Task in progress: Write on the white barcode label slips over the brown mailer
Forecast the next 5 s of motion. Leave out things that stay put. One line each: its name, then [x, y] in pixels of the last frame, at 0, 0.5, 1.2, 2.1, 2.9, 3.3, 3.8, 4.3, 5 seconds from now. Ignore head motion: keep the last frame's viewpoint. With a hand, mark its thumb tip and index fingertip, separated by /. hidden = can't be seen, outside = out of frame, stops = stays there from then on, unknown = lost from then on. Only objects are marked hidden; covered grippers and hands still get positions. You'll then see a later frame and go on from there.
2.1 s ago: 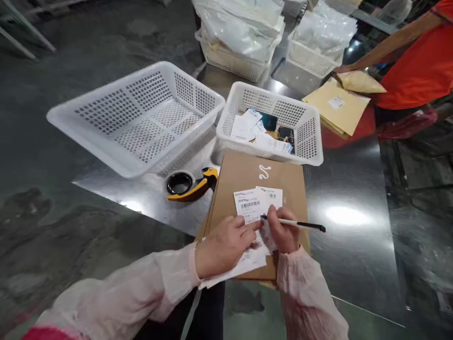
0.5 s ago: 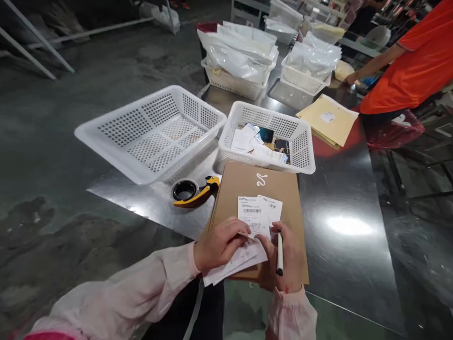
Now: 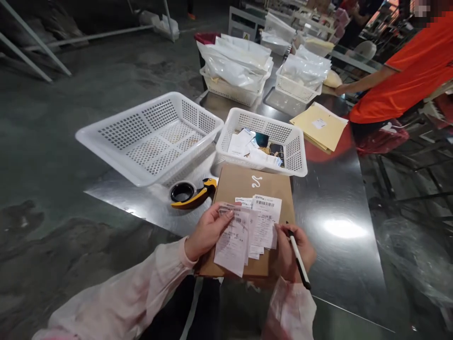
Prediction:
white pen with black ends: [298, 258] [313, 258] [293, 267] [281, 228] [282, 229] [281, 228] [282, 229] [269, 238] [281, 255]
stack of white barcode slips: [233, 240] [231, 244] [214, 247] [231, 257] [231, 257] [232, 257] [231, 258] [233, 251] [245, 229]
white barcode slip: [265, 221] [283, 219] hidden hidden hidden hidden hidden hidden hidden
white barcode slip: [246, 227] [246, 227] [246, 227] [246, 227] [246, 227] [246, 227] [246, 227] [250, 217] hidden
left hand: [237, 210]/[238, 207] [230, 213]/[232, 208] [218, 218]/[217, 209] [246, 240]/[248, 241] [247, 242]/[248, 240] [246, 242]/[248, 241] [245, 242]/[247, 242] [239, 228]/[242, 220] [242, 203]/[239, 199]
right hand: [276, 225]/[281, 228] [291, 226]/[295, 228] [277, 234]/[266, 227] [261, 211]/[264, 229] [261, 213]/[264, 231] [261, 213]/[265, 232] [261, 214]/[266, 232] [255, 226]/[271, 214] [265, 223]/[263, 216]

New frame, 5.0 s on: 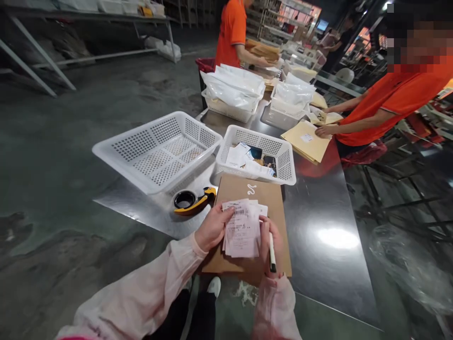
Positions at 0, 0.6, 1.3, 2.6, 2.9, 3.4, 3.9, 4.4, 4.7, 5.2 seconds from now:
white pen with black ends: [272, 250] [277, 222] [269, 221] [270, 221] [270, 221] [272, 240] [286, 238] [294, 238] [277, 249] [275, 218]
stack of white barcode slips: [241, 229] [231, 256] [230, 261] [229, 261] [229, 260] [229, 258] [219, 225] [233, 226] [234, 223] [232, 255]
white barcode slip: hidden [243, 218] [243, 218] [243, 218] [243, 218] [243, 216] [259, 213] [260, 212] [252, 214] hidden
left hand: [239, 206]/[236, 204] [242, 243]/[245, 243] [238, 245]/[241, 242] [236, 245]/[242, 240] [236, 245]/[243, 241] [239, 241]/[244, 240] [219, 210]/[221, 205] [233, 209]/[237, 206] [233, 210]/[233, 200] [233, 242]/[246, 239]
right hand: [258, 223]/[257, 219] [262, 208]/[262, 215] [255, 208]/[260, 225] [257, 210]/[261, 226] [257, 210]/[261, 226] [260, 220]/[262, 218] [268, 221]/[270, 216] [270, 221]/[278, 216] [250, 230]/[257, 223] [258, 206]/[256, 215]

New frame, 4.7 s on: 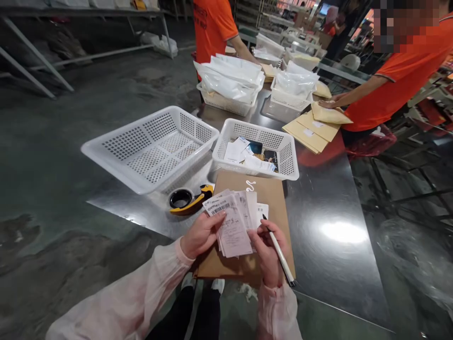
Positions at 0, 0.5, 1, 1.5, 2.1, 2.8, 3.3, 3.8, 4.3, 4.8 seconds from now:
white pen with black ends: [279, 251] [277, 217] [272, 221] [272, 221] [273, 221] [273, 221] [267, 236] [281, 237] [275, 226] [272, 228]
stack of white barcode slips: [231, 224] [231, 258] [231, 260] [230, 260] [230, 260] [231, 261] [232, 255] [232, 233] [232, 261] [230, 264]
left hand: [229, 210]/[230, 199] [231, 244]/[245, 240] [233, 241]/[241, 240] [232, 241]/[240, 240] [233, 242]/[241, 240] [231, 242]/[241, 240] [234, 250]/[244, 246] [231, 213]/[232, 203] [235, 249]/[244, 246] [234, 247]/[242, 246]
right hand: [248, 231]/[257, 223] [257, 204]/[256, 214] [255, 208]/[258, 225] [256, 209]/[259, 225] [257, 209]/[261, 226] [256, 209]/[262, 226] [249, 224]/[258, 219] [264, 217]/[260, 213] [252, 213]/[256, 222] [255, 214]/[259, 232]

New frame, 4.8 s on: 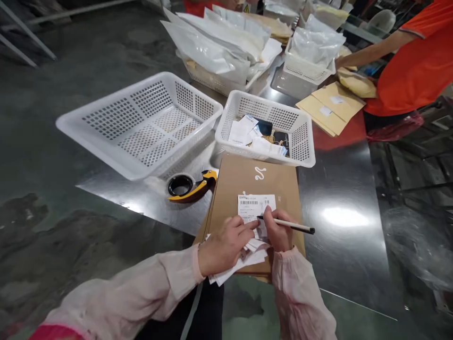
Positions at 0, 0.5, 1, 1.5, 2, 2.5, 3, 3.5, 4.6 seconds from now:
white pen with black ends: [286, 224] [286, 224] [287, 223] [286, 223] [281, 238] [309, 237] [295, 221] stops
stack of white barcode slips: [238, 260] [237, 261] [237, 260] [237, 260] [238, 259] [234, 233] [246, 258] stops
left hand: [242, 241]/[251, 240] [243, 242]/[249, 241] [243, 242]/[250, 241] [239, 241]/[250, 240] [238, 244]/[253, 242] [236, 211]/[235, 197] [250, 241]/[259, 238] [249, 240]/[258, 238] [246, 241]/[257, 240]
right hand: [267, 207]/[270, 227] [267, 207]/[271, 227] [268, 207]/[273, 227] [268, 208]/[274, 228] [268, 215]/[272, 207] [295, 211]/[281, 199] [275, 202]/[278, 218] [281, 205]/[283, 224] [278, 207]/[285, 226]

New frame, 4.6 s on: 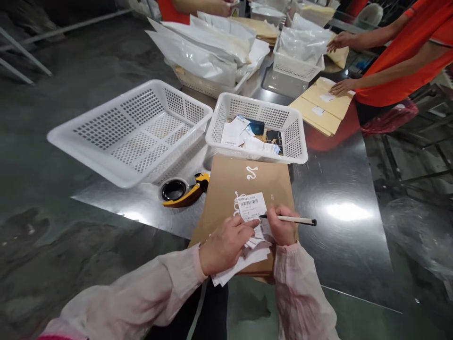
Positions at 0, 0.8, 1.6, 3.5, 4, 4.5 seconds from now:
white pen with black ends: [288, 219] [282, 235] [312, 252] [264, 123] hidden hidden
stack of white barcode slips: [240, 259] [241, 259] hidden [235, 220] [233, 226] [224, 222]
white barcode slip: [253, 213] [256, 223] [282, 246] hidden hidden hidden
left hand: [241, 241]/[251, 238] [247, 250]/[254, 245] unknown
right hand: [271, 204]/[278, 223] [273, 220]/[279, 209] [289, 237]/[290, 222] [258, 123]/[259, 123] unknown

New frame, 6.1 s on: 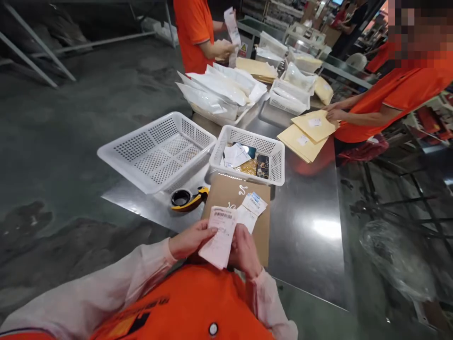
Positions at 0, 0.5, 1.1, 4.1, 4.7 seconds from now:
stack of white barcode slips: [219, 236] [223, 203] [231, 234] hidden hidden
bunch of blue-and-white labels: [249, 212] [245, 208] [250, 205] [220, 176] [217, 195]
long white shipping label: hidden hidden hidden [246, 160] [223, 189]
left hand: [220, 228]/[223, 227] [219, 201]/[221, 197] [238, 208]/[240, 201] [222, 172]/[224, 172] [219, 182]/[223, 183]
right hand: [238, 225]/[233, 228] [243, 207]/[252, 204] [243, 216]/[245, 205] [251, 150]/[251, 154] [229, 174]/[226, 174]

